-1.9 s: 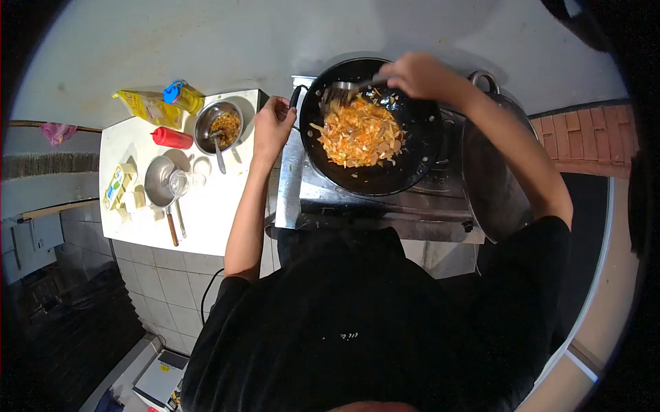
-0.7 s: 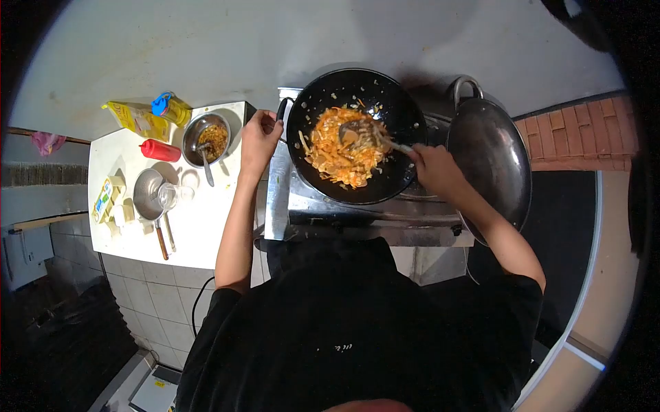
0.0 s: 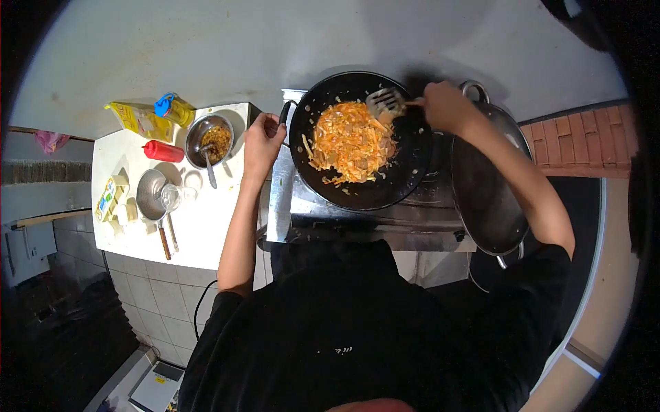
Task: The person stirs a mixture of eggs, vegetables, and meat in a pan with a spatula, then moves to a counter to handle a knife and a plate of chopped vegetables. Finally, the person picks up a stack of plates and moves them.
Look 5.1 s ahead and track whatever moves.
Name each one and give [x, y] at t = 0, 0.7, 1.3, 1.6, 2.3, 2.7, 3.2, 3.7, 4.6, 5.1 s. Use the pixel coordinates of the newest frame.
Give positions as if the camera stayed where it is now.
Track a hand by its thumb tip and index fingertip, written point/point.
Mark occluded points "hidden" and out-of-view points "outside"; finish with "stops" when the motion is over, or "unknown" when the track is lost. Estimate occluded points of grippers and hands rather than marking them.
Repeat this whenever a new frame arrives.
slotted metal spatula: [405, 103] [340, 112] [348, 130] [341, 123] [362, 86] [358, 122] [376, 182] [361, 178] [418, 128] [379, 131]
right hand: [426, 102]/[431, 102] [368, 104]/[360, 99] [373, 128]/[356, 123] [377, 116]/[359, 112] [390, 85]/[392, 81] [392, 123]/[391, 124] [406, 224]/[407, 194] [379, 214]/[382, 190] [447, 148]/[447, 134] [399, 138]/[399, 135]

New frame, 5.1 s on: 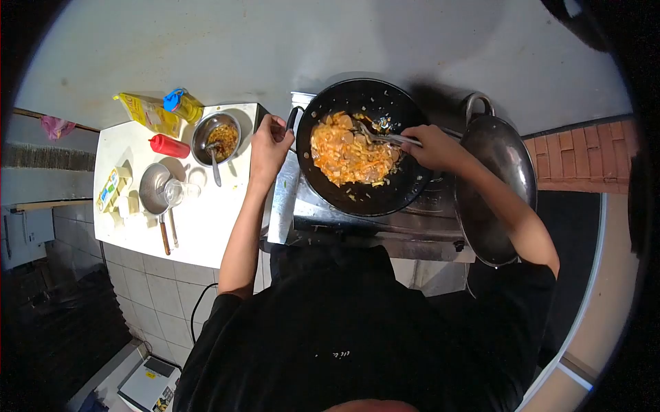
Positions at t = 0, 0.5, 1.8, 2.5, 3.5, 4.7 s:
slotted metal spatula: [386, 138] [417, 124] [408, 131] [386, 110] [399, 120] [408, 135]
right hand: [405, 146]/[405, 143] [440, 122]/[438, 119] [437, 170]/[432, 144] [419, 130]/[406, 114] [438, 131]/[427, 123] [427, 135]/[430, 130]

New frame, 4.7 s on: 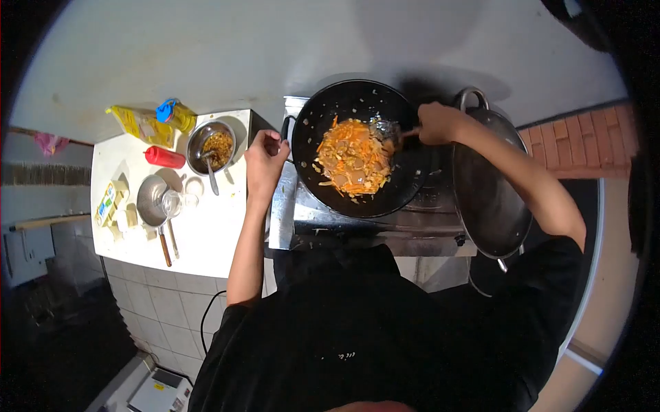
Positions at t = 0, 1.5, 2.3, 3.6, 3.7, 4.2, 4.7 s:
slotted metal spatula: [404, 134] [401, 166] [360, 185] [424, 190] [407, 191] [381, 191] [370, 193]
right hand: [424, 133]/[426, 128] [455, 195]/[431, 166] [383, 217]/[383, 197] [454, 226]/[439, 195] [438, 227]/[425, 197] [402, 229]/[398, 201] [391, 229]/[390, 202]

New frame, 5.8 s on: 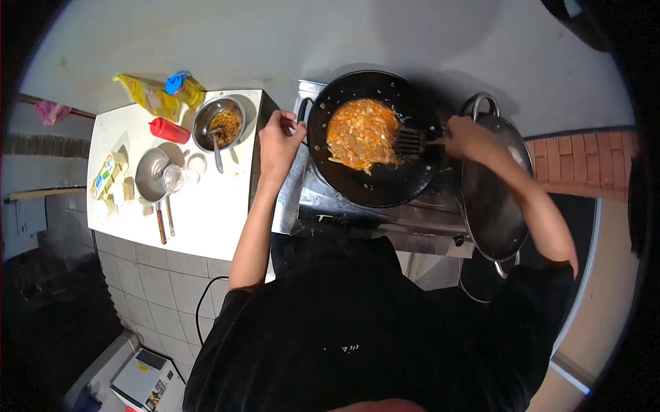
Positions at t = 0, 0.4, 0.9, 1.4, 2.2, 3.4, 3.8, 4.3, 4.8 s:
slotted metal spatula: [428, 142] [397, 155] [428, 107] [418, 115] [406, 149] [437, 114] [402, 133] [422, 155] [410, 141]
right hand: [449, 138]/[452, 138] [408, 170]/[407, 173] [453, 129]/[450, 118] [453, 130]/[451, 123] [422, 158]/[423, 162] [443, 113]/[440, 113] [417, 134]/[408, 135] [442, 193]/[437, 177] [422, 132]/[415, 138]

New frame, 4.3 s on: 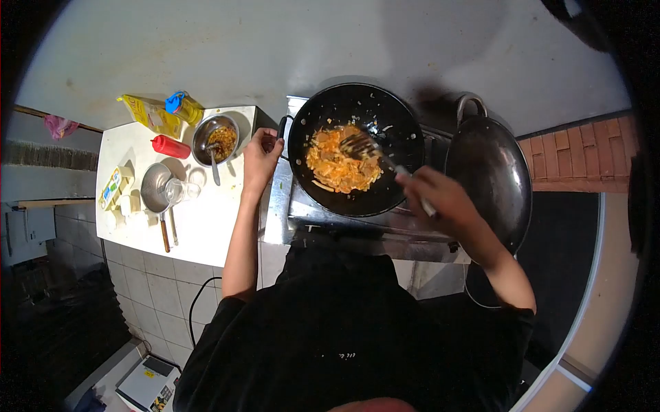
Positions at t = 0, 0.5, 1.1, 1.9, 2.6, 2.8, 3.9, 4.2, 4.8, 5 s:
slotted metal spatula: [388, 162] [385, 149] [376, 172] [376, 110] [348, 136] [359, 149] [355, 171] [371, 208] [407, 136] [396, 131]
right hand: [411, 198]/[403, 182] [396, 138]/[390, 146] [399, 198]/[392, 186] [391, 121]/[383, 109] [362, 149]/[346, 138] [370, 162]/[356, 152] [368, 207]/[364, 185] [383, 245]/[371, 220] [410, 142]/[411, 138] [399, 130]/[404, 133]

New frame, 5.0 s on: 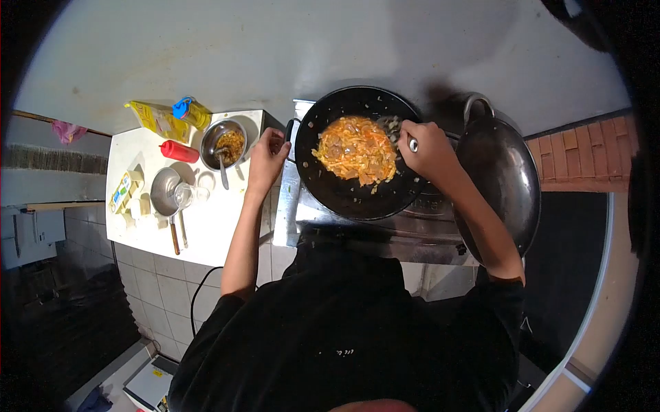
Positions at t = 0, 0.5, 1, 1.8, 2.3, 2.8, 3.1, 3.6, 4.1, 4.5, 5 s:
slotted metal spatula: [400, 135] [386, 154] [394, 147] [379, 168] [370, 178] [406, 140] [381, 154] [379, 140] [362, 151] [350, 137] [405, 118]
right hand: [403, 133]/[408, 136] [397, 152]/[387, 154] [415, 169]/[411, 160] [393, 165]/[384, 169] [383, 211]/[376, 198] [418, 133]/[416, 136] [396, 150]/[386, 156] [403, 164]/[390, 142] [387, 169]/[364, 159] [370, 151]/[351, 143] [419, 123]/[414, 113]

